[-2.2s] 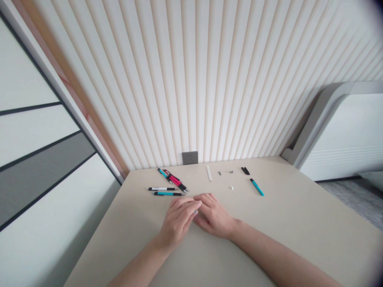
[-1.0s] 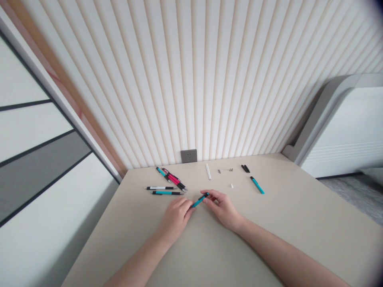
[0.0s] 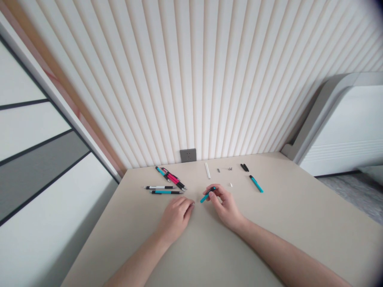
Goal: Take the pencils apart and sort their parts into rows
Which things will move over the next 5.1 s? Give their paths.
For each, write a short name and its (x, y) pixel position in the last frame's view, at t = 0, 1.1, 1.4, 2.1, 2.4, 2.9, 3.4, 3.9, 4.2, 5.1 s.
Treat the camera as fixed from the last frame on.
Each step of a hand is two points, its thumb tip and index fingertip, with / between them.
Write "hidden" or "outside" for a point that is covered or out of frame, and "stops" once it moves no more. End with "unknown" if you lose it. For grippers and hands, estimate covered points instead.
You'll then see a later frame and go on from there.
teal pen barrel with black clip: (207, 195) (261, 173) (262, 179) (260, 183) stops
small white plunger piece: (193, 202) (193, 202) (192, 202) (192, 202) (193, 203) (200, 208) hidden hidden hidden (231, 181)
teal pen: (163, 192) (163, 192) (163, 192) (163, 192) (163, 192) (163, 192) (163, 192) (164, 192) (164, 198) (177, 207)
black pen grip: (175, 192) (175, 192) (175, 192) (175, 192) (175, 192) (175, 192) (175, 192) (178, 192) (178, 196) (191, 201)
left hand: (192, 206)/(195, 207) (191, 206)/(195, 204) (192, 205)/(195, 204) (192, 205)/(195, 202) (192, 206)/(194, 204) (200, 210)/(200, 215) (198, 211)/(205, 205) (174, 197)/(179, 192) (174, 198)/(179, 196) (189, 204)/(192, 202)
right hand: (210, 193)/(206, 191) (260, 174)/(259, 174) (261, 179)/(262, 178) (262, 182)/(259, 182) (251, 174)/(246, 173) (204, 214)/(199, 210) (215, 201)/(210, 199) (236, 183)/(233, 182) (235, 184)/(233, 183) (233, 186)/(230, 181)

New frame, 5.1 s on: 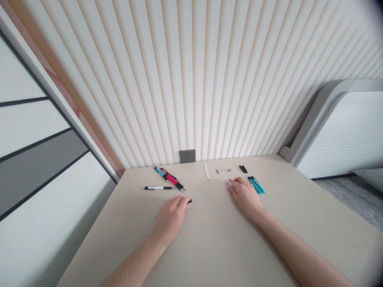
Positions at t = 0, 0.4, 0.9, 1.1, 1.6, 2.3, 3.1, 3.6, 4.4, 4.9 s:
teal pen: (176, 207) (176, 208) (176, 208) (176, 208) (176, 208) (176, 208) (193, 213) (195, 215) stops
black pen grip: (190, 202) (190, 202) (190, 202) (190, 202) (190, 203) (190, 203) (200, 210) (202, 214) stops
left hand: (188, 205)/(190, 203) (188, 206)/(191, 204) (188, 206)/(191, 204) (188, 206)/(191, 205) (188, 207)/(191, 205) (188, 206)/(191, 206) (197, 214)/(200, 210) (197, 217)/(202, 214) (196, 214)/(200, 211) (199, 216)/(203, 211)
right hand: (231, 187)/(228, 182) (231, 187)/(228, 186) (231, 187)/(229, 189) (232, 187)/(230, 189) (233, 187)/(231, 187) (233, 186)/(232, 189) (205, 210)/(202, 211) (207, 214)/(209, 222) (207, 213)/(207, 221) (208, 213)/(210, 221)

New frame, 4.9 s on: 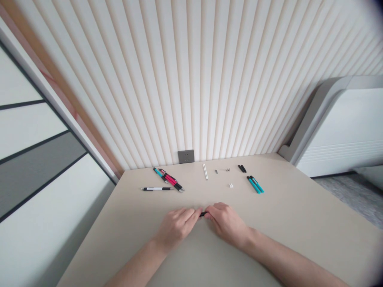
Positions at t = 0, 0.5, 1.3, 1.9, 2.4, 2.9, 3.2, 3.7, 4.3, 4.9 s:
teal pen: (194, 216) (192, 213) (192, 213) (192, 213) (193, 213) (189, 207) (185, 205) hidden hidden hidden
black pen grip: (203, 214) (201, 211) (200, 211) (201, 210) (202, 210) (204, 201) (208, 197) (196, 232) stops
thin white ink refill: hidden hidden hidden hidden hidden (196, 205) (193, 200) (200, 207) (198, 203) (204, 213)
small metal spring: hidden hidden hidden hidden hidden hidden (199, 197) (206, 205) hidden hidden
silver cone pen tip: hidden hidden hidden hidden hidden (214, 199) (217, 199) (205, 235) stops
left hand: (197, 217)/(202, 211) (194, 215)/(197, 208) (194, 214)/(197, 209) (194, 214)/(197, 210) (194, 214)/(197, 211) (189, 209)/(192, 209) (186, 206)/(188, 208) (192, 212)/(194, 213) (189, 210)/(190, 214) (190, 218)/(193, 219)
right hand: (207, 214)/(209, 221) (207, 214)/(204, 213) (208, 210)/(208, 213) (206, 213)/(204, 213) (208, 213)/(205, 211) (212, 201)/(209, 201) (214, 200)/(212, 199) (209, 208)/(204, 205) (221, 190)/(219, 192) (220, 174)/(221, 176)

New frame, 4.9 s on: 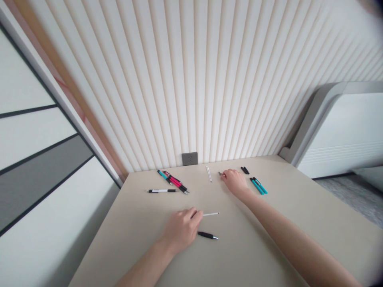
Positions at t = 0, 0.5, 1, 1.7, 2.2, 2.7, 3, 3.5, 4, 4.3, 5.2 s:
thin white ink refill: (210, 214) (210, 214) (209, 211) (202, 204) (209, 188) (213, 175) (215, 172) (211, 172) stops
left hand: (196, 219)/(199, 221) (197, 218)/(199, 220) (196, 216)/(198, 219) (194, 209)/(195, 209) (193, 208)/(194, 207) (193, 209)/(194, 210) stops
right hand: (223, 176)/(225, 178) (225, 174)/(225, 178) (225, 174)/(223, 177) (212, 202)/(209, 204) (221, 180)/(222, 185) (215, 188)/(214, 186) (213, 187)/(213, 184) (217, 187)/(211, 180) (213, 185)/(206, 179) stops

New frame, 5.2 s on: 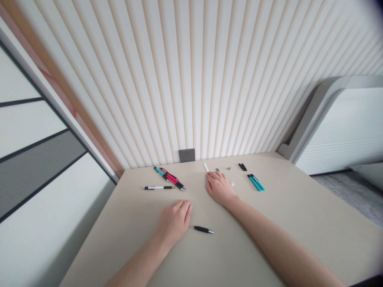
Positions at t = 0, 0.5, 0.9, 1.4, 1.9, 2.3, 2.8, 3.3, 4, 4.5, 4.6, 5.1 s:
black pen grip: (202, 229) (202, 229) (202, 229) (202, 229) (202, 229) (202, 229) (202, 229) (202, 229) (202, 229) (200, 213) (200, 211) (200, 206)
silver cone pen tip: (211, 231) (211, 231) (211, 231) (211, 231) (211, 231) (211, 231) (211, 231) (211, 231) hidden hidden hidden (207, 206)
left hand: (190, 207)/(191, 208) (190, 206)/(192, 208) (190, 207)/(191, 209) (190, 206)/(191, 209) (190, 207)/(191, 208) (190, 207)/(191, 208) (190, 207)/(191, 208) (190, 207)/(192, 208) (190, 212)/(195, 210) (197, 216)/(196, 216) (196, 214)/(196, 215) (194, 210)/(194, 210)
right hand: (208, 181)/(206, 177) (208, 181)/(206, 178) (208, 181)/(207, 178) (209, 181)/(207, 178) (209, 181)/(207, 177) (211, 180)/(210, 178) (211, 180)/(210, 178) (211, 180)/(209, 179) (207, 239)/(201, 224) (203, 213)/(202, 214) (203, 211)/(201, 213) (206, 199)/(207, 216)

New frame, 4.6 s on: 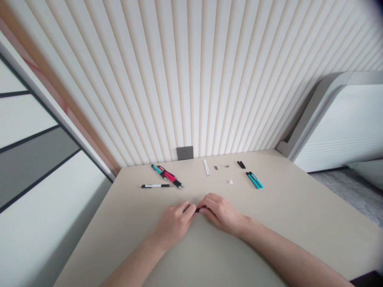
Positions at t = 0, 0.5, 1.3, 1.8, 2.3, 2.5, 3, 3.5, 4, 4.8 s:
black pen grip: (197, 210) (198, 205) (197, 204) (196, 203) (195, 199) (196, 201) (196, 202) (196, 202) (196, 203) (253, 162)
silver cone pen tip: hidden (205, 204) (204, 202) (202, 201) (221, 170) (234, 164) (230, 165) stops
left hand: (194, 212)/(194, 214) (192, 209)/(192, 208) (190, 207)/(190, 211) (190, 207)/(189, 211) (188, 205)/(189, 207) (190, 206)/(190, 208) (190, 206)/(191, 208) (191, 206)/(191, 208) (191, 207)/(192, 206) (184, 202)/(186, 192)
right hand: (201, 210)/(199, 211) (204, 198)/(205, 214) (204, 198)/(203, 209) (203, 199)/(200, 208) (224, 174)/(219, 172) (236, 167)/(232, 164) (233, 168)/(230, 163) (233, 166)/(229, 162) (227, 171)/(221, 165) (255, 163)/(254, 164)

